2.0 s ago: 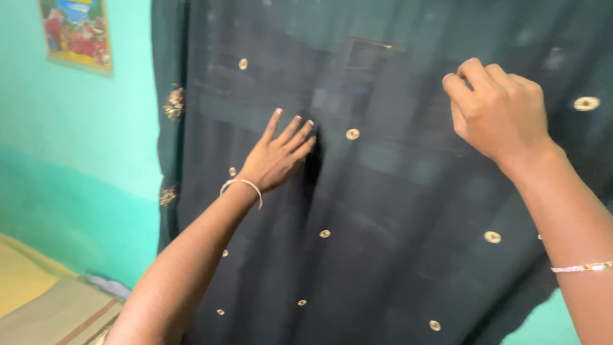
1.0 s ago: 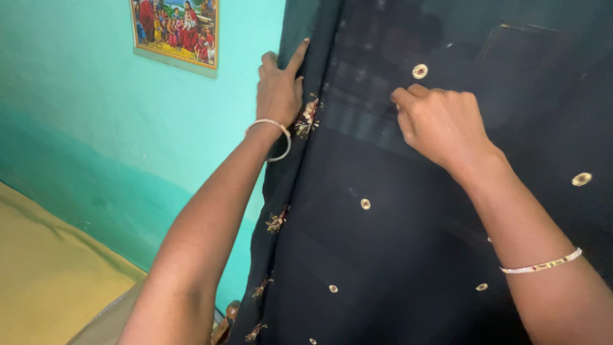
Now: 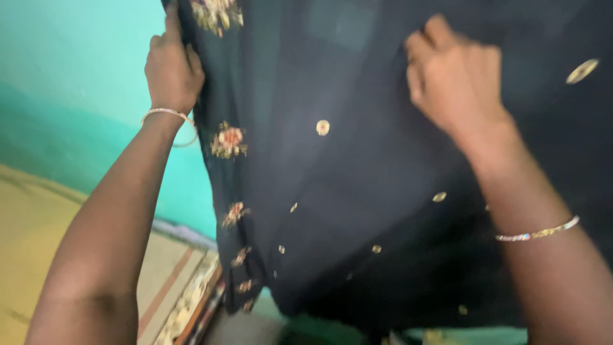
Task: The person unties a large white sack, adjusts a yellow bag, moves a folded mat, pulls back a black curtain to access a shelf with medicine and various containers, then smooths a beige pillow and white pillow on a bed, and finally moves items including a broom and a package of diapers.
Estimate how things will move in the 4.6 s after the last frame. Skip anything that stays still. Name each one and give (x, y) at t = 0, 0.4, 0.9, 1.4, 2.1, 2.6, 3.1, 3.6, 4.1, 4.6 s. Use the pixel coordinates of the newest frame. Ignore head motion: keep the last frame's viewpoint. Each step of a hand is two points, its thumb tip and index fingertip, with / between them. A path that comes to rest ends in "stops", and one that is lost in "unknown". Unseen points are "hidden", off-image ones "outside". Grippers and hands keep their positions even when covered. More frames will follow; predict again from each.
black embroidered curtain: (393, 144) (380, 207) (379, 206) (346, 216) stops
beige cloth with orange stripe: (163, 278) (163, 278) (163, 278) (163, 278) (163, 278) (35, 328) (12, 331) (17, 340) outside outside
cream patterned cloth: (192, 297) (192, 297) (192, 297) (192, 297) (192, 297) (192, 297) (192, 297) (192, 297) (192, 297) outside
left hand: (187, 51)/(172, 5) (214, 132)/(190, 119) (240, 281)/(226, 253) outside/(161, 338) outside outside outside outside outside outside
right hand: (415, 62)/(417, 52) (320, 146)/(322, 143) (303, 252)/(297, 243) (269, 318)/(262, 307) (157, 343)/(152, 328) (178, 290)/(182, 294) (150, 255)/(172, 247) (168, 274)/(173, 272) (84, 329)/(64, 305) (80, 326)/(66, 310)

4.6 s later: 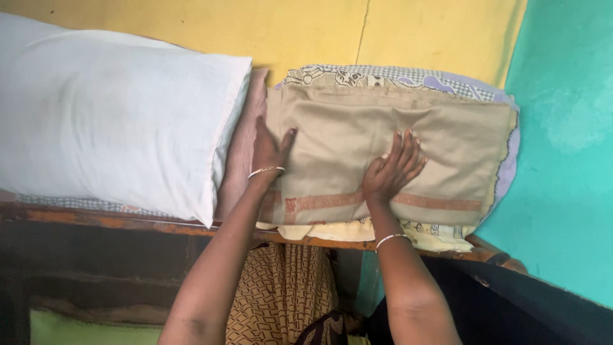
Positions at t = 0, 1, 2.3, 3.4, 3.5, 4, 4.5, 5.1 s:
beige cloth with orange stripe: (383, 153) (406, 138) (388, 157) (390, 163) (394, 161) (398, 159) (398, 164) (392, 164)
cream patterned cloth: (345, 231) (350, 222) (367, 231) (365, 232) stops
checkered pillow with purple flowers: (388, 120) (388, 120) (388, 120) (388, 120) (388, 120) (388, 120) (388, 120) (390, 133)
left hand: (296, 128)/(259, 113) (346, 124)/(341, 100) (312, 122)/(297, 103) (329, 134)/(302, 102) (325, 131)/(298, 102) (325, 129)/(309, 107) (315, 151)/(290, 123) (294, 134)/(272, 123)
right hand: (383, 157)/(398, 131) (383, 151)/(396, 130) (451, 149)/(493, 146) (465, 179)/(485, 168) (476, 184)/(494, 172) (413, 159)/(440, 137) (411, 165)/(437, 142) (409, 164)/(435, 144)

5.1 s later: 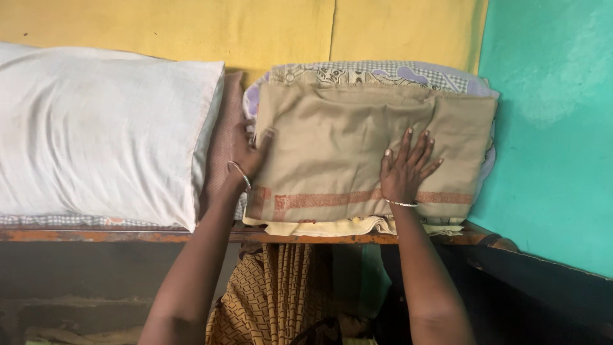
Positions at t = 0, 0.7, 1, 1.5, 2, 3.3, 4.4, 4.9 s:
beige cloth with orange stripe: (369, 151) (371, 152) (364, 146) (360, 146) (362, 145) (362, 141) (369, 148) (369, 148)
checkered pillow with purple flowers: (369, 125) (362, 115) (357, 115) (354, 115) (355, 114) (349, 116) stops
white pillow: (105, 136) (105, 136) (105, 136) (105, 136) (105, 136) (105, 136) (81, 136) (88, 140)
left hand: (270, 131)/(249, 123) (255, 101)/(256, 94) (248, 105)/(231, 85) (340, 140)/(336, 106) (339, 138)/(335, 104) (335, 139)/(331, 106) (111, 142)/(84, 111) (58, 139)/(29, 107)
right hand: (387, 151)/(411, 129) (388, 152)/(408, 133) (385, 148)/(404, 128) (465, 150)/(496, 150) (471, 147)/(486, 165) (353, 168)/(373, 139) (153, 129)/(202, 115) (171, 142)/(207, 120)

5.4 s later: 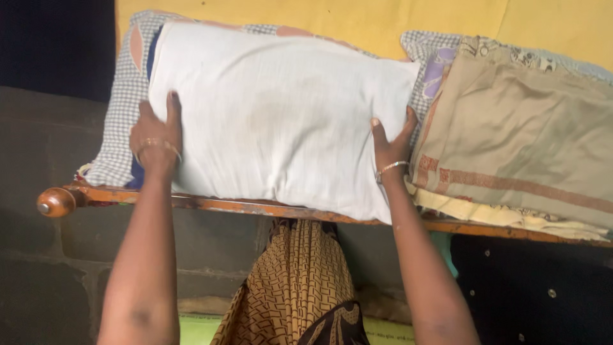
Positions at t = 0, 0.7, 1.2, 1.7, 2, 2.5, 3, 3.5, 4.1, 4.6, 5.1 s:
left hand: (174, 97)/(150, 112) (281, 138)/(256, 101) (322, 123)/(311, 81) (321, 119)/(311, 79) (318, 126)/(311, 87) (350, 286)/(387, 265) outside outside outside outside outside
right hand: (372, 121)/(410, 108) (345, 122)/(361, 92) (346, 122)/(364, 91) (344, 120)/(363, 89) (344, 148)/(358, 119) (365, 303)/(372, 289) outside outside outside outside outside

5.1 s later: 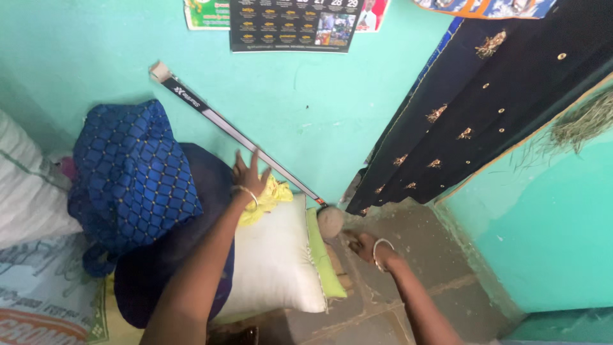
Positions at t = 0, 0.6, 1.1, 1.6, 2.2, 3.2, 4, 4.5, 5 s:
long narrow tube light box: (239, 136) (229, 123) (289, 123) (383, 113) (522, 156) (607, 149) (612, 129) (586, 124) (572, 107)
black embroidered curtain: (474, 110) (474, 110) (474, 110) (474, 110) (474, 110) (474, 110) (474, 110) (474, 110) (470, 69)
left hand: (270, 170)/(257, 147) (227, 114)/(209, 93) (287, 114)/(290, 92) (387, 106)/(414, 78) (559, 149)/(589, 126) (581, 148)/(597, 134) (590, 135)/(602, 122) (566, 122)/(572, 119) (502, 127)/(502, 122)
right hand: (352, 246)/(346, 232) (263, 169)/(258, 154) (289, 152)/(303, 119) (365, 155)/(390, 127) (473, 194)/(480, 185) (579, 152)/(600, 151) (582, 141)/(597, 134) (560, 134)/(574, 130) (551, 117)/(567, 115)

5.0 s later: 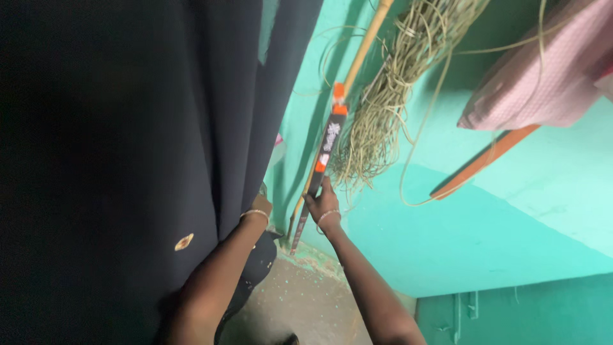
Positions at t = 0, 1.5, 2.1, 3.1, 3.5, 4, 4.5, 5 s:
long narrow tube light box: (319, 172) (282, 187) (295, 279) (295, 279) (295, 279) (295, 279) (295, 279) hidden
black embroidered curtain: (144, 163) (151, 108) (171, 54) stops
thin bamboo stick: (330, 125) (330, 125) (330, 125) (330, 125) outside outside (376, 12) (386, 25)
bundle of pale cord: (397, 86) (397, 86) (473, 72) outside (571, 64) (513, 25) hidden hidden
left hand: (265, 204)/(261, 191) (275, 204)/(276, 203) (381, 111)/(401, 92) (447, 36)/(448, 21) outside outside outside outside
right hand: (305, 195)/(321, 181) (290, 176)/(290, 168) (421, 197)/(416, 188) (506, 203)/(491, 194) (503, 154)/(486, 144) (442, 112)/(426, 106) (458, 92)/(449, 69) (502, 69)/(509, 31)

